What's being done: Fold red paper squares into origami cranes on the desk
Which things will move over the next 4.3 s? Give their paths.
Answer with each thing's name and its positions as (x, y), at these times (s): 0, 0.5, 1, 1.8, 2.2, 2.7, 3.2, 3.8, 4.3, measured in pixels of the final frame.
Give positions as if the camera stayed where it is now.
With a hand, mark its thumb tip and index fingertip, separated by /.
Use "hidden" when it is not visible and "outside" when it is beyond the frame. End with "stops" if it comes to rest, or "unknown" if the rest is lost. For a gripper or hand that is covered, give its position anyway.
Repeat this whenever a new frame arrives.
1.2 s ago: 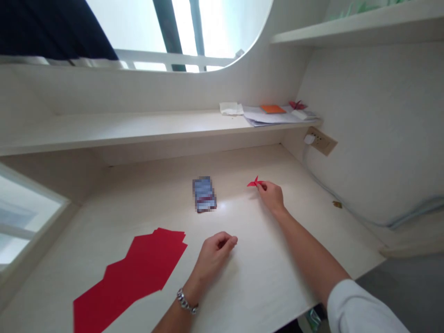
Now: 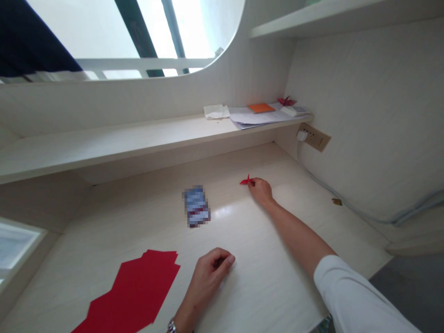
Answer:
red paper square: (148, 277) (148, 277) (148, 277) (148, 277) (148, 277) (153, 283) (161, 269) (232, 246) (234, 250)
left hand: (233, 256)/(233, 263) (234, 258)/(234, 263) (235, 257)/(234, 262) (210, 253)/(214, 257) (135, 291)/(129, 285) (145, 288)/(136, 291) (151, 277)/(147, 279) (212, 263)/(210, 266) (218, 257)/(210, 248)
right hand: (250, 183)/(249, 182) (249, 183)/(247, 182) (248, 183)/(247, 182) (237, 231)/(240, 238) (238, 230)/(241, 233) (239, 232)/(241, 234) (239, 231)/(240, 234) (238, 241)/(245, 245) (242, 230)/(250, 235)

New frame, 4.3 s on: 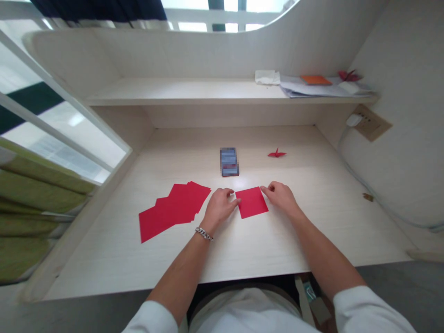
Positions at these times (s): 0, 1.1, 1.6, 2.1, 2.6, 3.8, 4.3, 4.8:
red paper square: (252, 202) (246, 193) (244, 189) (246, 188) (246, 192) stops
left hand: (239, 200)/(234, 194) (237, 189)/(231, 183) (238, 189)/(235, 186) (240, 187)/(238, 188) (241, 189)/(238, 192) stops
right hand: (263, 188)/(268, 195) (258, 198)/(251, 193) (250, 186)/(251, 185) (252, 186)/(257, 181) (252, 187)/(254, 185) (252, 189)/(250, 187) stops

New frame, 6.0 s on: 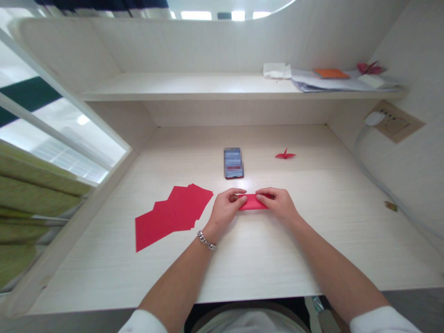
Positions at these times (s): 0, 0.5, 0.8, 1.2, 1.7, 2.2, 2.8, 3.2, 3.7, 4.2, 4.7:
red paper square: (253, 202) (252, 204) (253, 204) (252, 212) (252, 213) (252, 213) (251, 209) (253, 205) (252, 203) (253, 203) (257, 207)
left hand: (248, 199)/(247, 194) (249, 200)/(248, 196) (248, 199)/(247, 197) (251, 205)/(253, 206) (252, 204)/(254, 206) (253, 203)/(255, 205) (252, 200)/(253, 201) (252, 198)/(253, 198) (251, 196)/(250, 196) (251, 196)/(250, 196) (255, 200)/(254, 200)
right hand: (259, 197)/(256, 194) (258, 199)/(254, 196) (259, 198)/(256, 195) (258, 203)/(253, 203) (257, 202)/(257, 190) (257, 200)/(258, 191) (257, 197)/(258, 191) (261, 191)/(264, 187) (258, 190)/(258, 193) (257, 192)/(256, 197) (259, 192)/(258, 194)

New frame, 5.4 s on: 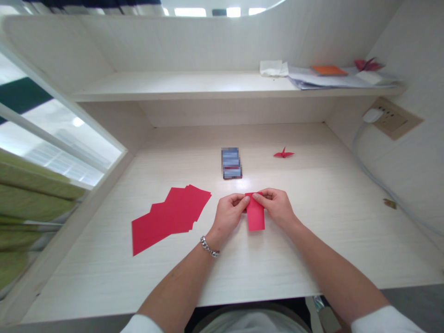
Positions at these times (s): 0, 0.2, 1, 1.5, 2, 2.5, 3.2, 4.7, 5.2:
red paper square: (255, 212) (255, 212) (255, 212) (254, 210) (250, 204) (256, 195) (256, 195) (249, 202) (255, 217)
left hand: (252, 199)/(252, 200) (252, 199)/(253, 200) (253, 200)/(253, 201) (251, 198)/(250, 199) (246, 193)/(244, 195) (254, 201)/(253, 205) (256, 204)/(253, 205) (245, 196)/(243, 197) (252, 202)/(251, 204)
right hand: (254, 196)/(254, 198) (254, 196)/(254, 198) (256, 194)/(257, 196) (257, 192)/(257, 194) (249, 201)/(250, 203) (257, 192)/(258, 195) (257, 192)/(256, 195) (254, 198)/(257, 205) (256, 206)/(253, 210)

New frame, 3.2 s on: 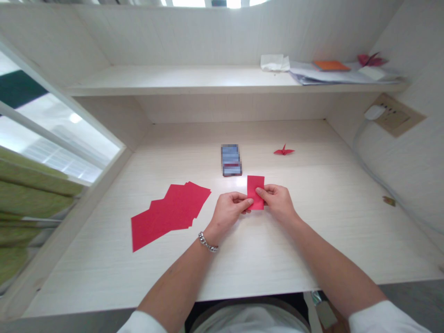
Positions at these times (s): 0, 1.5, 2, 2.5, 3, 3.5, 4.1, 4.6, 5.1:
red paper square: (255, 192) (248, 200) (254, 214) (242, 200) (259, 213) (258, 214) (252, 209) (246, 211) (245, 214)
left hand: (255, 201)/(253, 202) (245, 193)/(243, 194) (251, 199)/(251, 201) (237, 189)/(236, 189) (248, 212)/(252, 216) (249, 210)/(252, 213) (252, 202)/(251, 202) (250, 201)/(250, 199) (248, 202)/(250, 199)
right hand: (256, 190)/(256, 192) (254, 196)/(257, 202) (255, 204)/(253, 207) (263, 192)/(261, 194) (260, 199)/(261, 202) (258, 198)/(259, 201) (255, 200)/(254, 199) (256, 201)/(255, 200) (259, 203)/(255, 197)

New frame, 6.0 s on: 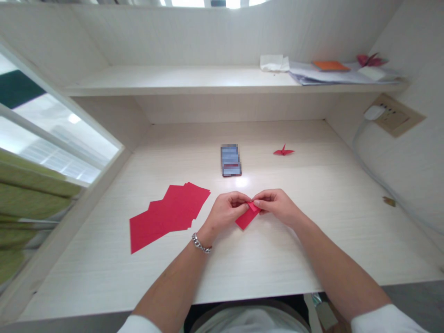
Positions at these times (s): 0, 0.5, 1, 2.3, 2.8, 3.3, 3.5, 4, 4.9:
right hand: (254, 204)/(251, 204) (253, 206)/(252, 206) (255, 206)/(253, 205) (255, 198)/(257, 189) (255, 198)/(256, 191) (256, 198)/(259, 194) (256, 200)/(259, 193) (262, 190)/(260, 189) (256, 198)/(254, 199)

